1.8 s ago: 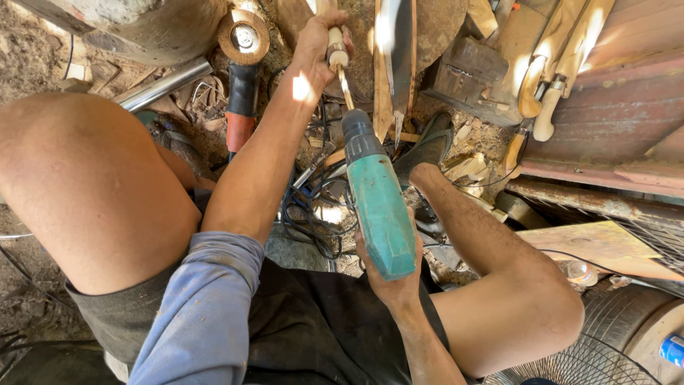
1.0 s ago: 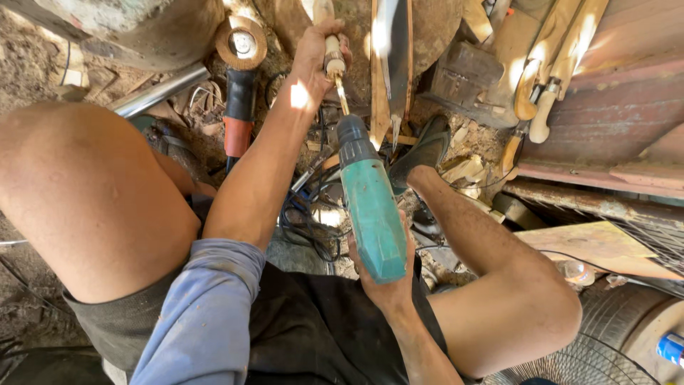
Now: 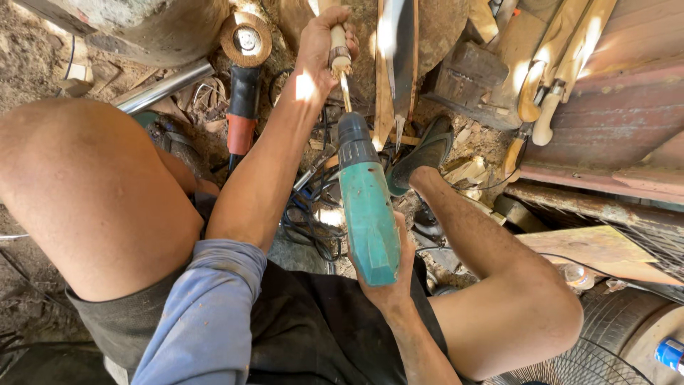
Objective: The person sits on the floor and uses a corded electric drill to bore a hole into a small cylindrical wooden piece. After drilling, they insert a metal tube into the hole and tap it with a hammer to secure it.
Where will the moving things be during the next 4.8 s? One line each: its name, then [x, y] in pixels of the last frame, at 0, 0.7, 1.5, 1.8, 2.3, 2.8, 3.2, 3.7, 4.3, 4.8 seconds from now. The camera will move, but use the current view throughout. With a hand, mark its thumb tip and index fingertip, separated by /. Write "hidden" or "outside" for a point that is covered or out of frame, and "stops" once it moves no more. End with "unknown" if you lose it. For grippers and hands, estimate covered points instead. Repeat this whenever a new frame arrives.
teal electric drill: [369, 210] [387, 220] [370, 211] [364, 213] [361, 210] [361, 208] [361, 206] [364, 203] [383, 211] [374, 202]
wooden handle with metal ferrule: [338, 41] [332, 40] [338, 51] [337, 51] [339, 51] [338, 54] [339, 54] [341, 54] [320, 42] [339, 49]
left hand: [344, 12]/[348, 19] [339, 17]/[343, 19] [349, 30]/[353, 34] [348, 26]/[353, 30] [347, 27]/[353, 26] [345, 30]/[352, 29] [346, 32]/[351, 30] [347, 34]/[352, 31] [324, 8]/[328, 16] [351, 22]/[349, 25]
right hand: [348, 244]/[371, 215] [405, 248]/[392, 231] [357, 244]/[379, 213] [356, 249]/[374, 212] [350, 245]/[371, 210] [351, 241]/[372, 207] [351, 239]/[371, 207] [353, 237]/[374, 207] [364, 246]/[385, 219] [354, 236]/[376, 213]

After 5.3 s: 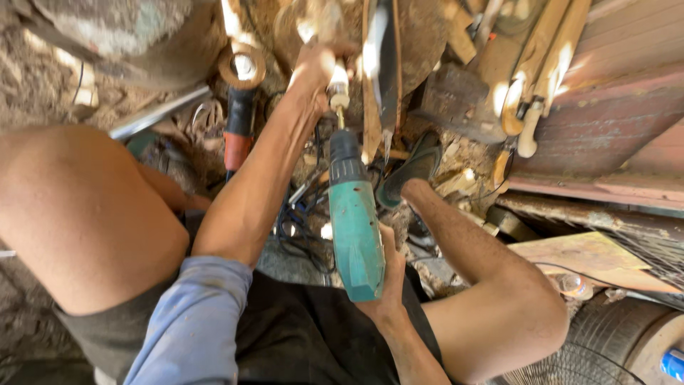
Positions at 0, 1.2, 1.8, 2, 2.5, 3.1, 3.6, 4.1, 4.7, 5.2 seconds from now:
teal electric drill: [355, 222] [358, 222] [355, 218] [358, 216] [367, 223] [379, 229] [374, 224] [371, 231] stops
wooden handle with metal ferrule: [337, 73] [330, 75] [331, 72] [336, 80] [346, 67] [324, 63] [321, 62] [329, 62] [336, 63] [335, 66]
left hand: [346, 47]/[356, 46] [339, 50]/[335, 47] [343, 50]/[347, 50] [346, 56]/[350, 53] [360, 42]/[362, 38] [331, 30]/[331, 32] [312, 30]/[328, 43] [324, 32]/[327, 29] [335, 36]/[334, 32] [341, 39]/[333, 34]
right hand: [342, 257]/[365, 224] [375, 239]/[366, 226] [346, 250]/[365, 221] [342, 250]/[365, 220] [396, 233]/[375, 222] [396, 262]/[389, 225] [406, 244]/[384, 233] [372, 262]/[376, 236] [354, 265]/[371, 235] [351, 265]/[369, 236]

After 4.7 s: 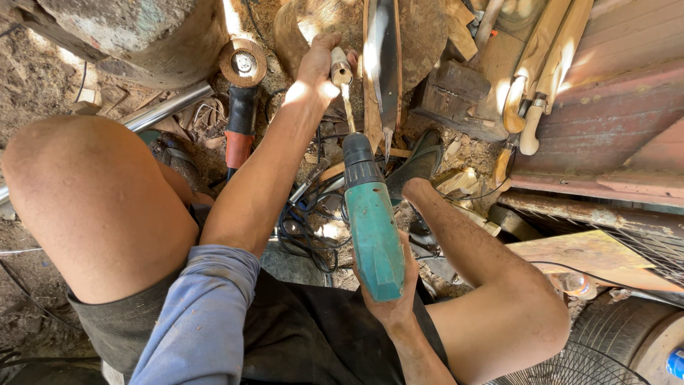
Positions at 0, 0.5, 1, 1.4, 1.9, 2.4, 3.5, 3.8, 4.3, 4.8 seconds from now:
teal electric drill: [372, 225] [371, 226] [371, 228] [374, 225] [381, 225] [409, 211] [376, 220] stops
wooden handle with metal ferrule: [339, 64] [338, 67] [340, 69] [340, 69] [339, 68] [318, 55] [334, 64] stops
left hand: [338, 37]/[337, 34] [344, 40]/[337, 35] [345, 43]/[335, 32] [344, 44]/[335, 34] [342, 39]/[333, 24] [317, 24]/[311, 22] [338, 33]/[329, 31] [337, 35]/[329, 32] [340, 41]/[327, 36] [337, 43]/[326, 34]
right hand: [356, 263]/[373, 233] [353, 263]/[371, 234] [357, 262]/[372, 235] [358, 262]/[372, 237] [363, 254]/[380, 232] [380, 243]/[387, 220] [359, 250]/[367, 240] [358, 252]/[365, 244] [356, 260]/[363, 248] [355, 258]/[360, 245]

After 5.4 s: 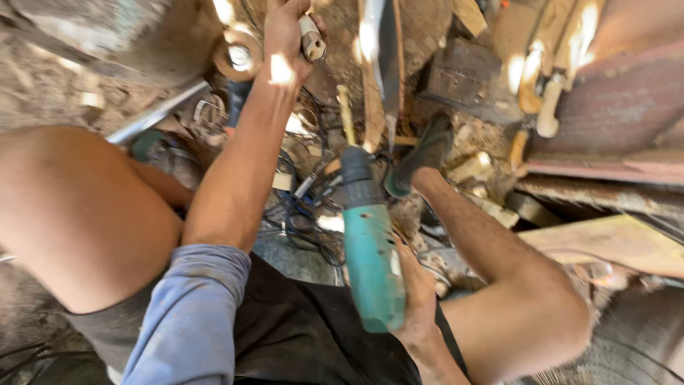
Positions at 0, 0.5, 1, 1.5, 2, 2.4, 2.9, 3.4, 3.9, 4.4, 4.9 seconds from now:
teal electric drill: [369, 246] [388, 221] [386, 211] [374, 218] [366, 223] [380, 246] [377, 225] [361, 230] [353, 228] [350, 223] [383, 206]
wooden handle with metal ferrule: [310, 36] [322, 40] [322, 43] [329, 49] [328, 45] [326, 51] [335, 47] [338, 47] [333, 51] [338, 63] [333, 62]
left hand: [311, 5]/outside outside/[322, 6] [318, 15]/[289, 11] [326, 19]/[288, 3] [331, 14]/outside [332, 7]/[339, 9] [341, 8]/[340, 7] [347, 12]/outside [343, 18]/outside [340, 34]/[331, 6] [338, 30]/[319, 20]
right hand: [367, 296]/[391, 235] [370, 257]/[380, 241] [369, 248]/[377, 234] [389, 238]/[377, 231] [385, 241]/[388, 209] [391, 270]/[399, 236] [387, 257]/[388, 223] [357, 273]/[385, 217] [354, 274]/[383, 215] [369, 260]/[382, 208] [362, 244]/[383, 215]

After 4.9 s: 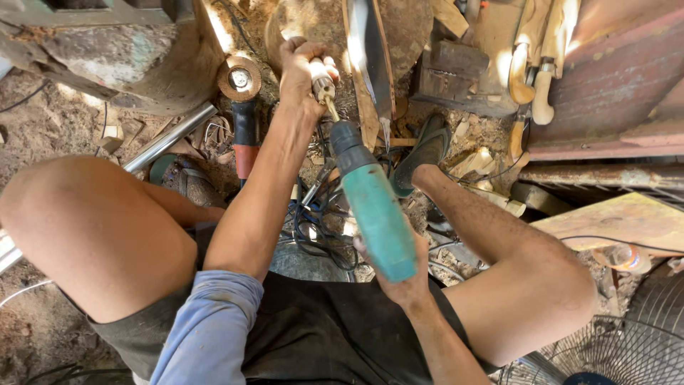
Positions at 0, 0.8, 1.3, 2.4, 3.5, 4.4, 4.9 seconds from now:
teal electric drill: [374, 207] [356, 206] [362, 201] [362, 213] [360, 200] [362, 194] [367, 185]
wooden handle with metal ferrule: [318, 75] [320, 65] [315, 73] [307, 55] [304, 64] [279, 56] [288, 57]
left hand: [320, 44]/[303, 36] [322, 44]/[307, 23] [320, 46]/[303, 30] [294, 18]/[288, 15] [312, 41]/[278, 22] [282, 21]/[281, 32] [279, 20]/[276, 20]
right hand: [356, 246]/[375, 216] [386, 218]/[359, 222] [344, 242]/[350, 232] [365, 241]/[360, 226] [346, 237]/[354, 218] [345, 236]/[355, 214] [341, 231]/[348, 210]

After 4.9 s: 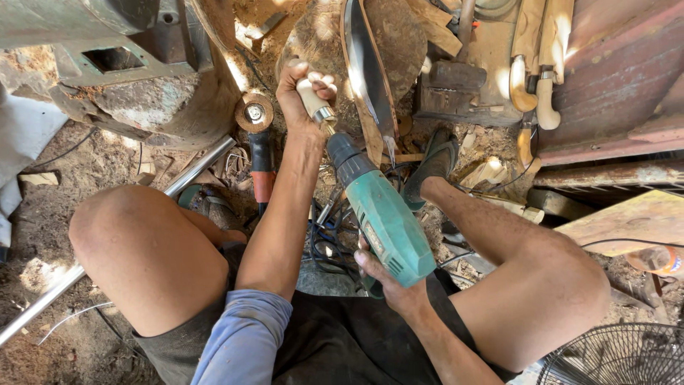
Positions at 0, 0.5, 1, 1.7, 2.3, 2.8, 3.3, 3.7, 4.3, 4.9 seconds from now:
teal electric drill: [384, 214] [380, 216] [383, 214] [382, 218] [439, 214] [456, 204] [445, 206] [425, 219] [393, 233] [375, 236]
wooden handle with metal ferrule: [311, 99] [312, 100] [312, 102] [311, 108] [321, 97] [346, 76] [326, 88] [327, 84] [320, 95] [328, 101]
left hand: [304, 69]/[301, 69] [307, 71]/[306, 74] [294, 75]/[288, 64] [309, 77]/[306, 72] [317, 77]/[295, 57] [342, 86]/[377, 58] [330, 70]/[320, 61] [312, 75]/[306, 69] [309, 66]/[304, 71] [323, 66]/[323, 67]
right hand: [359, 257]/[366, 237] [358, 260]/[364, 244] [361, 258]/[368, 243] [362, 259]/[368, 240] [407, 251]/[416, 222] [421, 243]/[432, 215] [409, 243]/[418, 219] [398, 257]/[406, 232] [379, 270]/[386, 251] [366, 272]/[376, 243]

